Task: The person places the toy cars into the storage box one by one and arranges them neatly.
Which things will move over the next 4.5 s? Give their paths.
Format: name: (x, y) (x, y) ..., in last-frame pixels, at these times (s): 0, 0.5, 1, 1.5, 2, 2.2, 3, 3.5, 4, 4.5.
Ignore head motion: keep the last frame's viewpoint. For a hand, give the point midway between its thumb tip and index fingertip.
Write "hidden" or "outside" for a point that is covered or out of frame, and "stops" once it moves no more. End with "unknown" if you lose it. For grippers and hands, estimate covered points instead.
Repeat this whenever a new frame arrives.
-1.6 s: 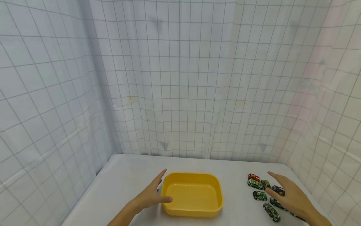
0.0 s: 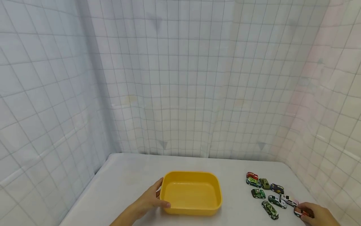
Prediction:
red and white toy car: (303, 213) (291, 194) (257, 182) (238, 178) (228, 178) (224, 178) (202, 178) (186, 182) (176, 185) (174, 186)
right hand: (292, 213) (278, 194) (248, 183) (227, 178) (217, 177) (213, 177) (192, 178) (176, 183) (166, 186) (164, 187)

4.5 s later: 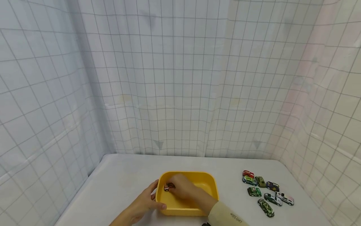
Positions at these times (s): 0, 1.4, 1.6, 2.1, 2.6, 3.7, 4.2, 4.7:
right hand: (160, 187) (176, 184) (180, 183) (188, 183) (198, 183) (227, 192) (241, 198) (251, 201)

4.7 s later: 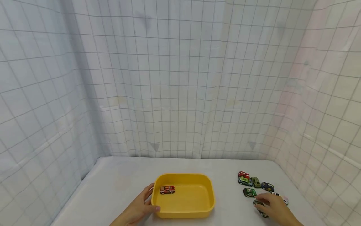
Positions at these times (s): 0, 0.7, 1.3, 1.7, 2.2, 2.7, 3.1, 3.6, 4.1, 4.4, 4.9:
green camouflage toy car: (261, 208) (261, 208) (260, 202) (253, 192) (238, 183) (221, 180) (207, 178) (194, 182) (186, 186) (184, 190) (183, 190)
right hand: (248, 202) (252, 209) (250, 202) (243, 193) (229, 185) (211, 180) (198, 179) (186, 183) (179, 187) (177, 190) (176, 190)

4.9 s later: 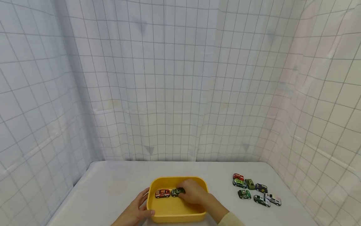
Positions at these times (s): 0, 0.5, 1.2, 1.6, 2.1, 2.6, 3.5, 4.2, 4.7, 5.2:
right hand: (171, 192) (172, 189) (179, 187) (183, 187) (185, 186) (189, 184) (201, 182) (214, 185) (225, 187) (235, 188)

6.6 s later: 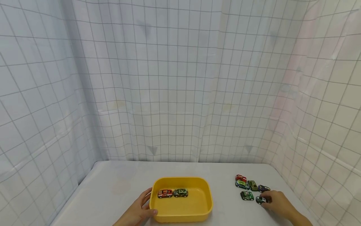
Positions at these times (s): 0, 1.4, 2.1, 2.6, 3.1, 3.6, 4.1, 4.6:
green and white toy police car: (263, 201) (256, 190) (243, 185) (226, 182) (215, 181) (205, 181) (197, 183) (194, 188)
right hand: (254, 201) (246, 192) (233, 187) (216, 183) (205, 182) (195, 182) (188, 183) (186, 189)

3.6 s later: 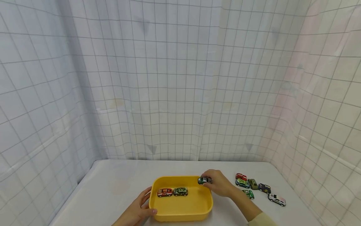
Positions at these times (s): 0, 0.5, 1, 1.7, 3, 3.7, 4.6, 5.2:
green and white toy police car: (205, 180) (197, 182) (194, 188) (194, 190) stops
right hand: (195, 181) (188, 183) (186, 188) (186, 192) (189, 185) (202, 183) (221, 183) (237, 186)

